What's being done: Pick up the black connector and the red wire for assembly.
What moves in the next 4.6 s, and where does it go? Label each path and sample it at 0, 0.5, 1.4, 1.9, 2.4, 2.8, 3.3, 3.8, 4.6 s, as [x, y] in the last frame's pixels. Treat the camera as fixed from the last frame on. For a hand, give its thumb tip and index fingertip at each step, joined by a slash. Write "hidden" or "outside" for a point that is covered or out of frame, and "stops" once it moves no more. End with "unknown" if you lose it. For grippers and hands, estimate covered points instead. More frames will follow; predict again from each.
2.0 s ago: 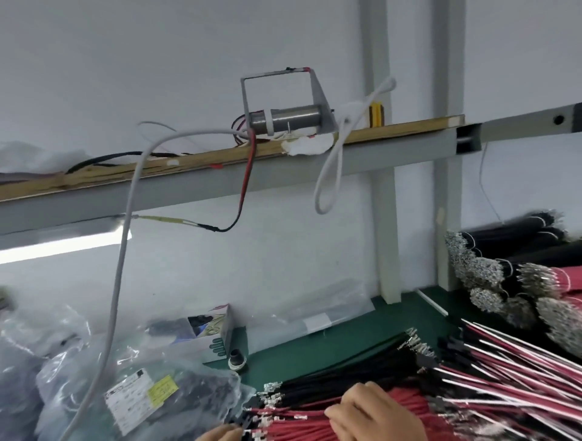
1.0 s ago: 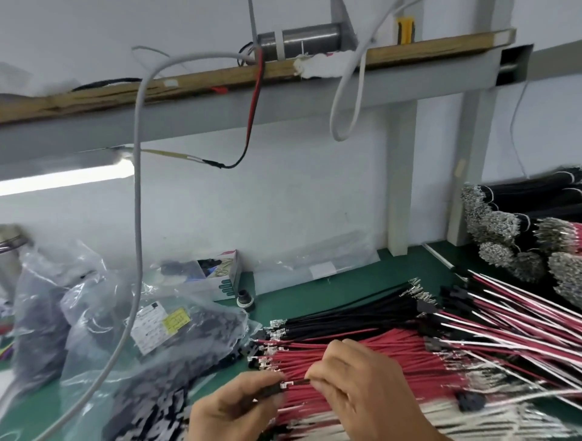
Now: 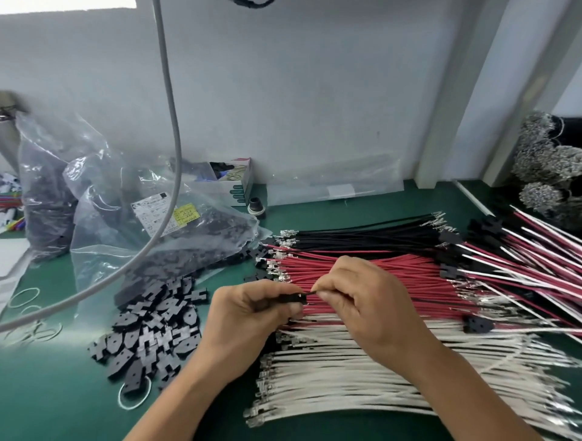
black connector: [289, 298] [290, 298] [256, 257] [277, 273] [275, 276] [275, 280] [284, 294] [281, 295] [271, 282]
black wire: [311, 293] [307, 294] [338, 255] [319, 258] [319, 264] [316, 272] hidden hidden [371, 287]
red wire: hidden hidden [312, 263] [300, 271] [309, 275] [306, 282] [307, 291] [308, 299] [380, 291]
left hand: [298, 307]/[301, 286] [297, 306]/[299, 287] [254, 266]/[252, 252] [270, 275]/[274, 265] [273, 268]/[283, 273] [274, 270]/[285, 278] [281, 282]/[285, 286] [295, 307]/[296, 283] [283, 292]/[282, 280]
right hand: [318, 289]/[316, 293] [310, 285]/[311, 290] [341, 275]/[321, 268] [324, 277]/[307, 269] [325, 273]/[320, 271] [323, 279]/[317, 277] [320, 286]/[315, 287] [313, 294]/[317, 297] [306, 328]/[309, 331]

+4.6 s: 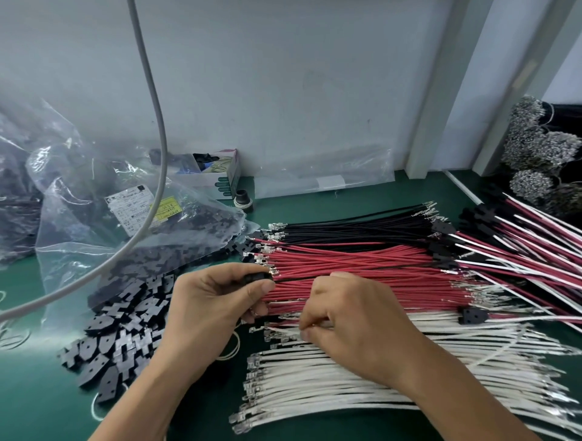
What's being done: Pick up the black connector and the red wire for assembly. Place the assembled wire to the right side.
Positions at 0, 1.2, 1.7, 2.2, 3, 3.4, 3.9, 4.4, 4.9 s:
black connector: [257, 277] [260, 282] [264, 291] [267, 297] [438, 175] [481, 216] [482, 214] hidden hidden
red wire: [373, 284] hidden hidden hidden [487, 199] [528, 231] hidden hidden hidden
white wire: [298, 331] [411, 288] [393, 305] [393, 300] [508, 202] [534, 231] hidden hidden hidden
black connector: hidden hidden hidden hidden hidden hidden [215, 267] [231, 259] [255, 271]
black wire: hidden hidden hidden hidden hidden hidden [366, 219] [358, 177] [356, 259]
left hand: [270, 288]/[270, 275] [272, 294]/[272, 274] [276, 304]/[280, 282] [282, 310]/[285, 292] [196, 274]/[199, 264] [206, 271]/[205, 268] [225, 272]/[228, 255] [240, 270]/[238, 249] [262, 286]/[261, 263]
right hand: [295, 325]/[299, 328] [310, 276]/[303, 273] [297, 284]/[290, 284] [294, 291]/[301, 298] [520, 201]/[505, 203] [506, 224]/[504, 215] [313, 224]/[307, 211] [341, 179]/[314, 169] [316, 252]/[315, 252]

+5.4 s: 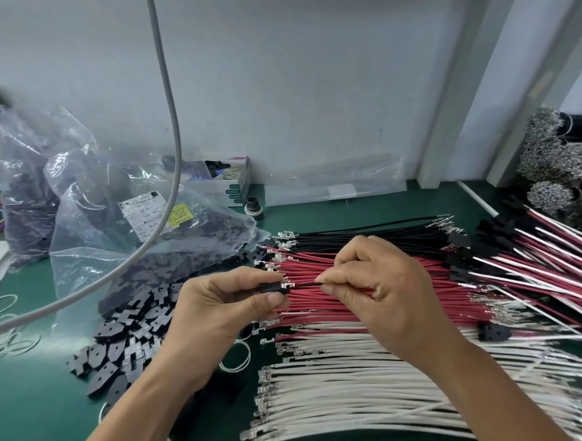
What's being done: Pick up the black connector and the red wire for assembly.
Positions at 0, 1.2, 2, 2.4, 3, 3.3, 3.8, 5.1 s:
black connector: [270, 288] [283, 300] [262, 272] [250, 257] [269, 270] [270, 274] [272, 277] [282, 292]
black wire: [373, 288] [372, 295] [351, 261] [345, 253] [334, 253] [331, 252] [330, 260] [408, 308]
red wire: hidden hidden [310, 292] [318, 276] [302, 274] [303, 270] [300, 280] [308, 295]
left hand: [280, 301]/[280, 278] [288, 312]/[292, 288] [267, 279]/[266, 267] [248, 268]/[245, 249] [258, 275]/[271, 267] [260, 276]/[273, 271] [270, 275]/[274, 273] [290, 303]/[289, 290]
right hand: [322, 282]/[318, 278] [305, 290]/[309, 293] [310, 297]/[306, 293] [335, 274]/[322, 274] [321, 276]/[312, 272] [321, 275]/[312, 270] [315, 277]/[307, 280] [314, 289]/[321, 291]

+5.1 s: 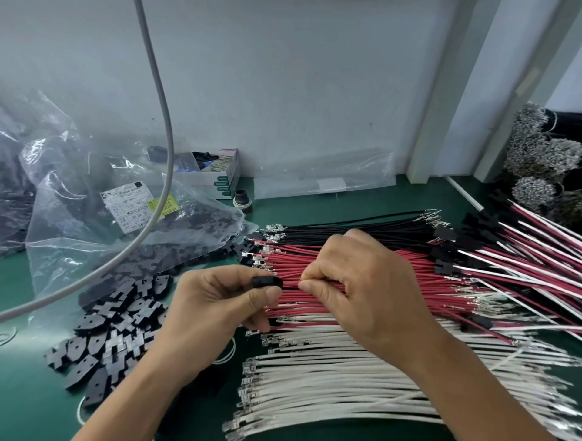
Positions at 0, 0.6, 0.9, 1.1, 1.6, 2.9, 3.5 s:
black connector: [266, 283] [254, 274] [254, 274] [255, 276] [255, 276] [252, 278] [256, 285]
red wire: [293, 286] [372, 287] [370, 286] hidden hidden hidden hidden
white wire: hidden [363, 367] [369, 343] [371, 345] [378, 301] [377, 303] [390, 305]
left hand: [275, 294]/[274, 281] [266, 286]/[264, 273] [267, 284]/[264, 271] [268, 289]/[266, 274] [267, 288]/[267, 273] [264, 291]/[265, 278] [271, 299]/[270, 285]
right hand: [299, 280]/[306, 282] [286, 344]/[281, 354] [292, 321]/[292, 331] [300, 345]/[297, 336] [309, 283]/[299, 283] [294, 285]/[290, 279] [304, 280]/[299, 277]

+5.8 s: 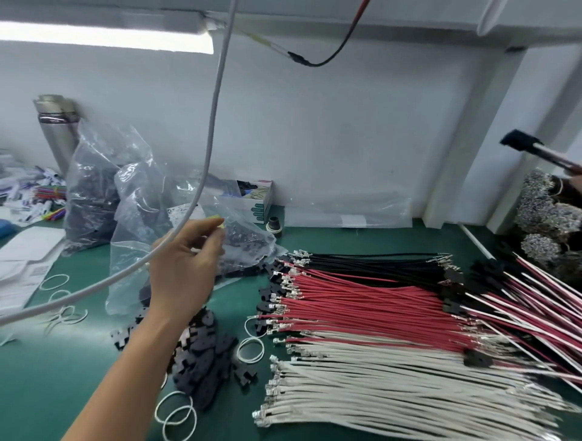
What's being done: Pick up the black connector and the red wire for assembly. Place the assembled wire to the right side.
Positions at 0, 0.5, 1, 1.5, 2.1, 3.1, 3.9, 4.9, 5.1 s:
black connector: hidden hidden hidden hidden [235, 297] [291, 283] [296, 289] [304, 296] [294, 275]
black wire: hidden hidden hidden [385, 256] [389, 278] [392, 288] [388, 298] [387, 307] [379, 284]

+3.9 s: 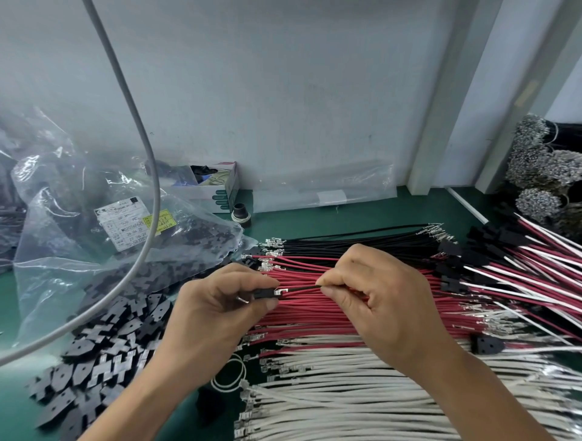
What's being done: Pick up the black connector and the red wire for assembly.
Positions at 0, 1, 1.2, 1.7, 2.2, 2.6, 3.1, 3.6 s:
black connector: [263, 294] [273, 301] [258, 277] [252, 265] [256, 274] [257, 277] [256, 286] [266, 296]
black wire: [377, 290] [378, 300] [365, 274] [364, 273] [350, 262] hidden hidden hidden
red wire: hidden hidden hidden [354, 301] [350, 293] [359, 278] [364, 289] [367, 303]
left hand: [275, 304]/[280, 287] [284, 312]/[288, 292] [266, 290]/[269, 266] [250, 276]/[251, 262] [252, 282]/[256, 274] [254, 276]/[260, 276] [253, 279]/[265, 283] [262, 289]/[273, 293]
right hand: [323, 280]/[320, 285] [301, 292]/[305, 298] [315, 271]/[315, 269] [280, 317]/[275, 298] [301, 284]/[296, 287] [318, 274]/[305, 270] [313, 282]/[303, 275] [298, 293]/[290, 290]

